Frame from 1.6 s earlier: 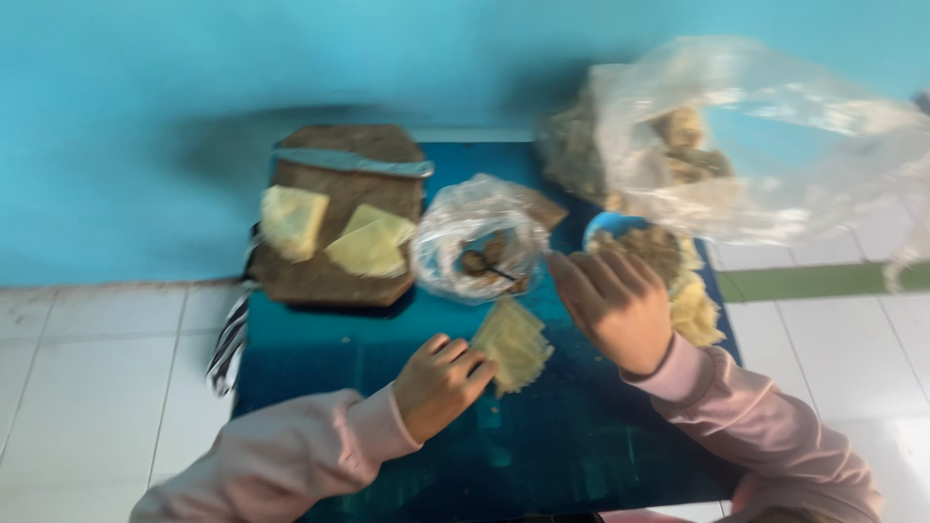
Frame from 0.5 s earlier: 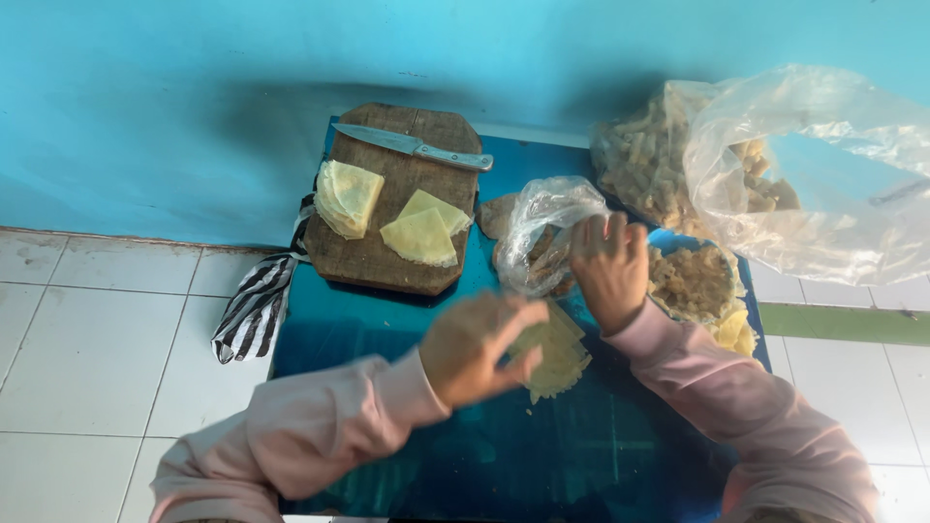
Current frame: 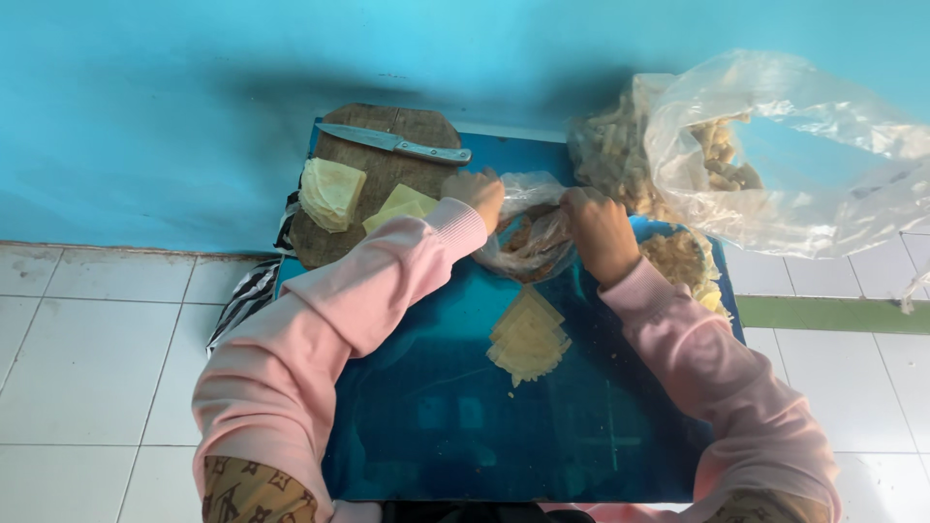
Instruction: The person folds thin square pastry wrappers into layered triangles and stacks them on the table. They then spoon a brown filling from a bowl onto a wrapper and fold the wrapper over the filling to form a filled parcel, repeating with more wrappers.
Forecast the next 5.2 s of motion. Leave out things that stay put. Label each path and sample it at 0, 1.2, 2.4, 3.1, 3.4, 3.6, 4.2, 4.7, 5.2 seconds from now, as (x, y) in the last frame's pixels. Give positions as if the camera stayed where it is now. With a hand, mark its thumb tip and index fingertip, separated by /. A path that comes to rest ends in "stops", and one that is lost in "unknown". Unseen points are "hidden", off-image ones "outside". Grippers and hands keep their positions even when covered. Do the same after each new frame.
small metal spoon: hidden hidden (523, 247) (518, 240) (526, 238) (529, 244) (558, 285) (555, 352) (553, 355)
left hand: (495, 210)/(488, 186) (499, 329)/(499, 319) (504, 364)/(503, 354) (496, 358)/(510, 349) (503, 356)/(509, 347) (507, 362)/(510, 353) (511, 372)/(516, 360) (517, 375)/(509, 363) (521, 367)/(517, 362)
right hand: (564, 207)/(564, 200) (570, 258)/(561, 230) (547, 252)/(535, 221) (531, 238)/(530, 225) (551, 246)/(546, 230) (553, 258)/(553, 246) (584, 296)/(583, 285) (581, 363)/(579, 351) (587, 374)/(580, 359)

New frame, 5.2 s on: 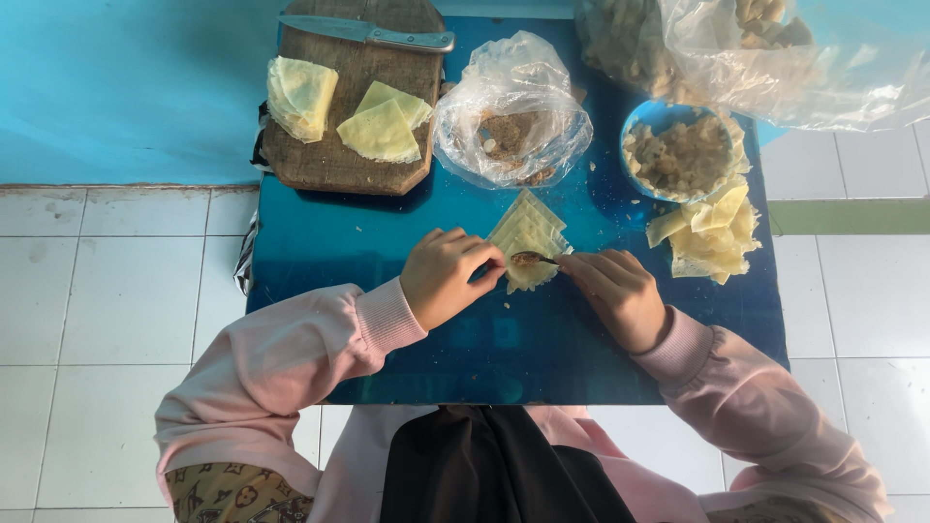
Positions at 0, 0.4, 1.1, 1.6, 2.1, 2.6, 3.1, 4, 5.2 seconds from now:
small metal spoon: (539, 259) (537, 264) (534, 261) (525, 204) (514, 145) stops
left hand: (499, 270)/(494, 265) (501, 272)/(501, 264) (486, 274)/(500, 266) (494, 277)/(496, 268) (500, 267)/(502, 258) (517, 260)/(515, 257) (524, 259)/(520, 251) (501, 269)/(504, 260) (511, 270)/(516, 263)
right hand: (571, 275)/(562, 258) (577, 291)/(560, 268) (575, 288)/(557, 266) (546, 162)/(543, 147) (572, 255)/(560, 239) (571, 261)/(561, 251) (547, 260)/(542, 248) (536, 276)/(528, 261) (553, 278)/(538, 261)

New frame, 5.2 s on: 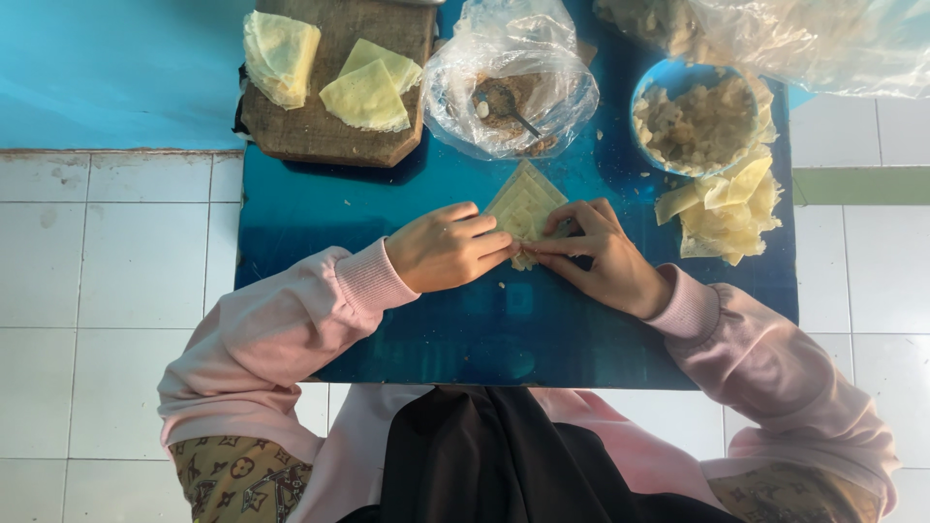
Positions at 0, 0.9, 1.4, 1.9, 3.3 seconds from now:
left hand: (497, 256)/(503, 248) (512, 284)/(498, 257) (517, 248)/(513, 243) (516, 248)/(513, 241) (498, 238)/(493, 231)
right hand: (543, 264)/(526, 247) (545, 247)/(540, 237) (547, 255)/(535, 240) (532, 265)/(535, 244) (525, 239)/(517, 221)

